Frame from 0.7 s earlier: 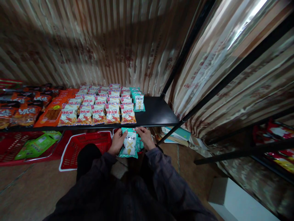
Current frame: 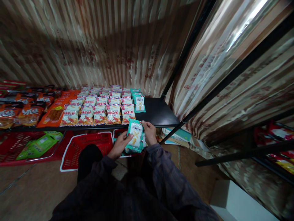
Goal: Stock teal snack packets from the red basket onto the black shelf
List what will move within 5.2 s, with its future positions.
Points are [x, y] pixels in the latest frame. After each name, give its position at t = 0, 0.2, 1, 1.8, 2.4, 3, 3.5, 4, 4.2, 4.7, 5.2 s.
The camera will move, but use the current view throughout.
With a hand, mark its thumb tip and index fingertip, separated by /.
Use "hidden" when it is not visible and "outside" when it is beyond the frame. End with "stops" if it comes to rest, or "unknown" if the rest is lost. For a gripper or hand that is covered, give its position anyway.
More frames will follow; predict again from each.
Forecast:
teal snack packet: [135, 136] [137, 133] [132, 124] [134, 120] [139, 119] [136, 127] [139, 132] [138, 133] [136, 129] [134, 124] [136, 123]
left hand: [133, 135]/[134, 132] [130, 136]/[131, 133] [125, 129]/[126, 127] [129, 124]/[125, 118] [137, 120]/[136, 117] [135, 126]/[137, 123] [137, 125]/[138, 122] [135, 121]/[134, 122] [131, 117]/[130, 119] [129, 111]/[128, 116] [136, 120]/[135, 119]
right hand: [142, 121]/[142, 125] [145, 120]/[144, 124] [144, 121]/[141, 123] [142, 128]/[141, 128] [138, 133]/[137, 128] [148, 117]/[147, 115] [145, 118]/[144, 120] [144, 118]/[143, 120] [143, 118]/[140, 118] [138, 131]/[137, 123] [138, 129]/[139, 122]

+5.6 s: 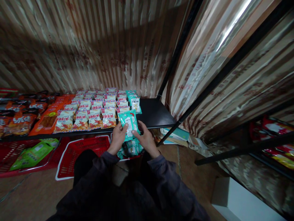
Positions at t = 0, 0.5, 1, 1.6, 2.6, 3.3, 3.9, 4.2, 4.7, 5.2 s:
teal snack packet: [129, 125] [130, 124] [134, 122] [137, 123] [145, 123] [143, 110] [140, 112] [138, 112] stops
right hand: [133, 131]/[136, 121] [134, 131]/[134, 122] [138, 128]/[137, 122] [142, 124]/[139, 123] [151, 127]/[149, 124] [147, 114]/[146, 112] [145, 115]/[143, 113] [144, 115]/[142, 113] [143, 115]/[143, 113] [143, 110]/[141, 109]

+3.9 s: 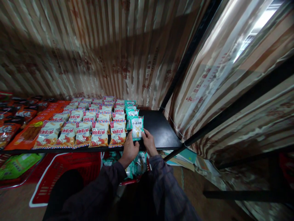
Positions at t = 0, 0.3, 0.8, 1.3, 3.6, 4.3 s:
teal snack packet: hidden hidden hidden hidden [117, 170] [118, 176]
left hand: [136, 142]/[132, 131] [136, 143]/[132, 131] [136, 143]/[132, 131] [136, 143]/[133, 131] [115, 171]/[119, 165] unknown
right hand: [142, 132]/[141, 128] [141, 132]/[140, 129] [140, 132]/[141, 129] [141, 126]/[139, 124] [122, 163]/[121, 163] [124, 158]/[124, 160]

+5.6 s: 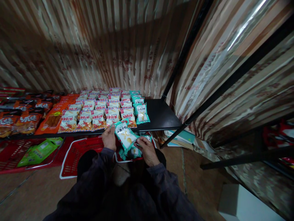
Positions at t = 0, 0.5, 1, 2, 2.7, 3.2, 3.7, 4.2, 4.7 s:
teal snack packet: [125, 136] [128, 135] [129, 134] [136, 135] [131, 127] [131, 126] [126, 127] [130, 137] [132, 139]
left hand: [115, 125]/[116, 126] [115, 123]/[116, 125] [122, 124]/[121, 124] [135, 137]/[130, 126] [129, 130]/[126, 127] [126, 130]/[127, 124] [130, 130]/[128, 123] [130, 137]/[130, 128] [133, 140]/[133, 131]
right hand: [137, 140]/[138, 141] [139, 142]/[141, 146] [140, 141]/[142, 143] [141, 125]/[141, 125] [136, 135]/[135, 127] [133, 133]/[136, 125] [126, 144]/[128, 131] [140, 123]/[138, 123] [138, 125]/[139, 127]

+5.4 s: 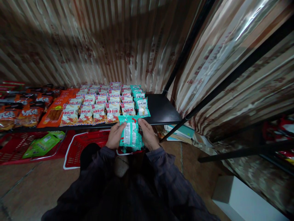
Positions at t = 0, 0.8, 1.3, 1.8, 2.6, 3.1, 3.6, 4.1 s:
teal snack packet: [130, 131] [126, 125] [127, 125] [133, 127] [143, 123] [148, 130] [149, 127] [156, 115]
left hand: [127, 122]/[129, 123] [123, 116]/[121, 118] [126, 117]/[123, 118] [128, 120]/[129, 117] [141, 125]/[137, 121] [146, 137]/[143, 128] [146, 133]/[144, 125] [154, 121]/[152, 113]
right hand: [138, 120]/[136, 122] [132, 133]/[133, 126] [137, 135]/[130, 124] unknown

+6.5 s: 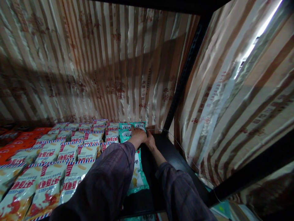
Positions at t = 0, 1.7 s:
left hand: [145, 136]/[144, 134] [122, 126]/[121, 127]

